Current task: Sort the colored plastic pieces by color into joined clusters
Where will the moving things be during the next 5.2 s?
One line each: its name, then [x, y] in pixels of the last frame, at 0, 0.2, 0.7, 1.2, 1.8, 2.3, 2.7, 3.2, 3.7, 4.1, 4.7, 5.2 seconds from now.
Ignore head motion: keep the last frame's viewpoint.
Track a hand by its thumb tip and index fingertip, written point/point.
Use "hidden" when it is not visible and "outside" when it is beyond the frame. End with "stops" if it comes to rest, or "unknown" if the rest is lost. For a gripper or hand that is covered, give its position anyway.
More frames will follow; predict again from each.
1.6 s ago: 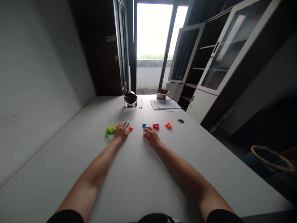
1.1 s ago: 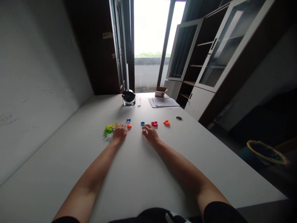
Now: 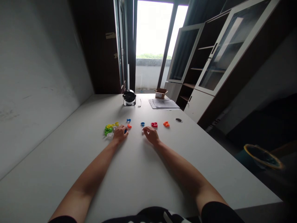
blue plastic piece: [126, 131] [126, 130] [133, 130] [138, 133] [138, 133] [138, 133] [137, 133] [136, 134] [137, 133] [138, 134] [138, 132] [138, 132]
left hand: [128, 131]/[128, 131] [127, 132]/[128, 132] [134, 130]/[134, 127] [138, 132]/[136, 133] [137, 132]/[138, 134] [137, 132]/[137, 132] [137, 132]/[137, 131] [136, 131]/[138, 132] [136, 131]/[137, 132] [137, 132]/[138, 133] [137, 133]/[138, 131] [136, 133]/[137, 130]
right hand: [145, 130]/[143, 131] [145, 131]/[143, 131] [142, 132]/[140, 131] [139, 135]/[138, 132] [140, 134]/[139, 133] [138, 136]/[138, 132] [139, 135]/[137, 133] [140, 135]/[137, 134] [139, 136]/[137, 133] [139, 135]/[137, 133] stops

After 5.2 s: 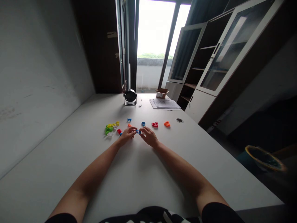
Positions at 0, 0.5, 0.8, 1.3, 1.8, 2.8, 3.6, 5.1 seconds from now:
blue plastic piece: [138, 131] [138, 132] [139, 132] [138, 132] [138, 131] [138, 131] [137, 132] [146, 125]
right hand: [140, 134]/[140, 132] [140, 134]/[139, 132] [140, 133]/[140, 131] [141, 134]/[139, 132] [141, 133]/[140, 131] [140, 135]/[138, 133] [139, 136]/[138, 134] [148, 125]/[147, 124]

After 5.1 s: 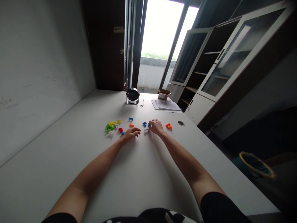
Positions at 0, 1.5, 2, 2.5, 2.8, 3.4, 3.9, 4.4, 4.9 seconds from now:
blue plastic piece: [131, 119] [131, 119] [131, 119] [131, 119] [131, 119] [131, 121] [139, 125] [139, 132] [139, 131]
left hand: [140, 132]/[141, 132] [139, 133]/[141, 132] [139, 133]/[141, 132] [139, 133]/[141, 133] [132, 128]/[135, 127] [130, 128]/[132, 128] [133, 131]/[135, 130] [137, 131]/[137, 131] [138, 132]/[138, 130]
right hand: [150, 126]/[149, 125] [145, 125]/[142, 121] [147, 126]/[142, 123] [146, 125]/[143, 123] [142, 121]/[140, 119] [133, 121]/[132, 119] [140, 128]/[139, 126] [140, 134]/[138, 132] [140, 133]/[139, 130]

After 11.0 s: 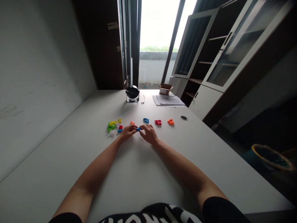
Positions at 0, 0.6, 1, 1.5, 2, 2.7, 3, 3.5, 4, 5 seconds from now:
blue plastic piece: [138, 129] [139, 129] [143, 121] stops
orange plastic piece: [132, 123] [132, 123] [132, 123] [132, 123] [132, 123] [132, 123] [133, 123] [142, 131] stops
right hand: [140, 131]/[140, 129] [139, 131]/[139, 130] [144, 123]/[143, 121] [143, 122]/[142, 121] [144, 122]/[144, 120] [131, 124]/[132, 123] [132, 124]/[134, 124] [144, 132]/[142, 131] stops

